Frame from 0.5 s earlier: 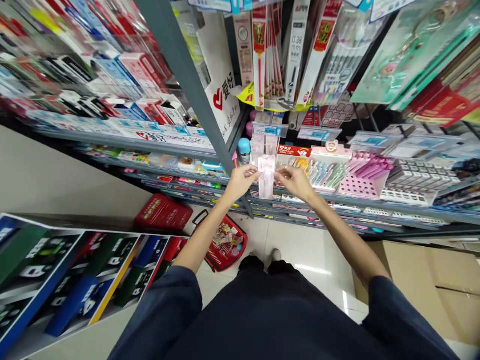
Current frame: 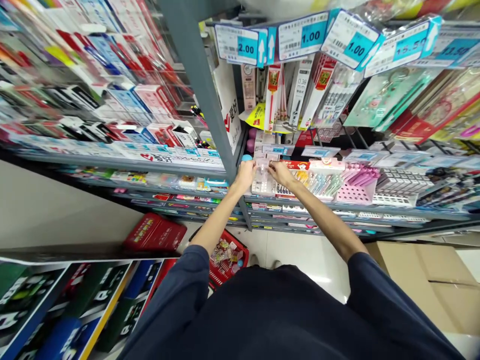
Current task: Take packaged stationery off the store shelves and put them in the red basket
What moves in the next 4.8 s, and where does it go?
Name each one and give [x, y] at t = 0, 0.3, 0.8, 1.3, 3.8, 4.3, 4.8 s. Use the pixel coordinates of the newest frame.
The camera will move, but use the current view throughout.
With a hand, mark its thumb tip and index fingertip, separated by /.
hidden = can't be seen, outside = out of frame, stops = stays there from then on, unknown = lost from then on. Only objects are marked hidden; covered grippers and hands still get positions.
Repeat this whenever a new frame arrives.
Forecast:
right hand: [267, 169]/[268, 173] [265, 167]/[266, 172] [266, 166]/[265, 170] [266, 165]/[266, 170] [284, 220]/[283, 222] unknown

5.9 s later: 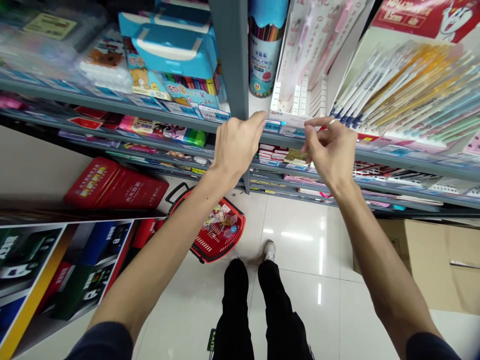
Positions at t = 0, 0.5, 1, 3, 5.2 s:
small blue and white price tag: [271, 126] [301, 130] [301, 129] hidden hidden
left hand: [264, 122]/[267, 114] [293, 120]/[286, 119] [297, 117]/[285, 122] [203, 306]/[203, 329] unknown
right hand: [303, 125]/[302, 124] [315, 127]/[313, 131] [318, 121]/[312, 127] [220, 218]/[223, 219] unknown

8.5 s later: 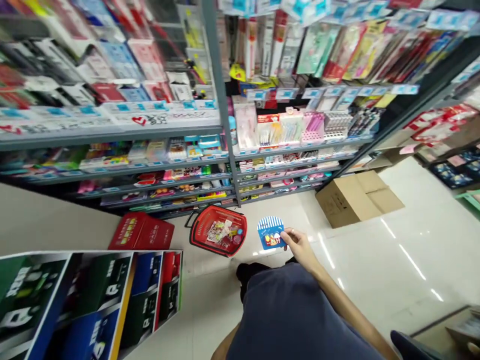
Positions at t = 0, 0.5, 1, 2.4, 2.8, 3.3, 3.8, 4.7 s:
blue cartoon stationery pack with striped top: [271, 233] [384, 240] [425, 220] outside outside [436, 207] [416, 157] [367, 147]
right hand: [283, 232]/[280, 236] [399, 242]/[385, 246] [441, 224]/[427, 227] outside outside [460, 204]/[443, 211] [432, 158]/[417, 164] [381, 150]/[371, 158]

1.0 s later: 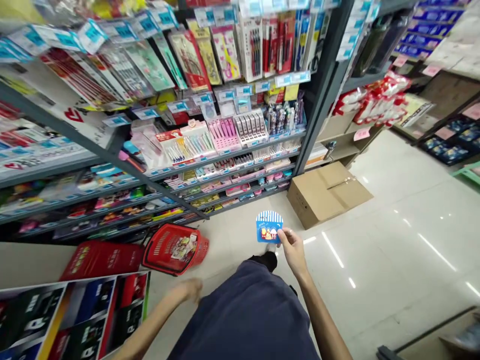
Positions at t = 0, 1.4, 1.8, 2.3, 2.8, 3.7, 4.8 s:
blue cartoon stationery pack with striped top: [269, 227] [365, 184] [321, 203] [260, 213] [235, 160] [125, 166] [276, 157]
right hand: [279, 231]/[275, 235] [386, 180]/[375, 188] [339, 202]/[335, 209] [273, 209]/[275, 216] [247, 158]/[247, 166] [134, 167]/[148, 175] [285, 161]/[283, 171]

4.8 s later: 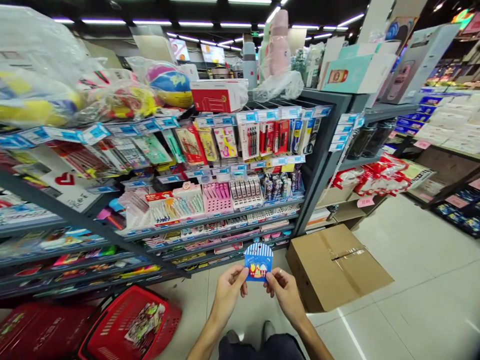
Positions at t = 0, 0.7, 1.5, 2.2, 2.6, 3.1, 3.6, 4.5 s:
blue cartoon stationery pack with striped top: [258, 262] [229, 271] [68, 322] [57, 339] [141, 301] [163, 279] [113, 236] hidden
left hand: [249, 267]/[250, 275] [220, 280]/[224, 288] [41, 344]/[65, 344] [36, 357]/outside [123, 309]/[135, 315] [146, 286]/[156, 281] [105, 230]/[115, 230] [113, 189]/[114, 190]
right hand: [267, 273]/[266, 282] [241, 280]/[242, 287] [64, 339]/[84, 341] [39, 359]/outside [143, 307]/[151, 316] [168, 288]/[174, 293] [115, 229]/[125, 230] [120, 187]/[116, 186]

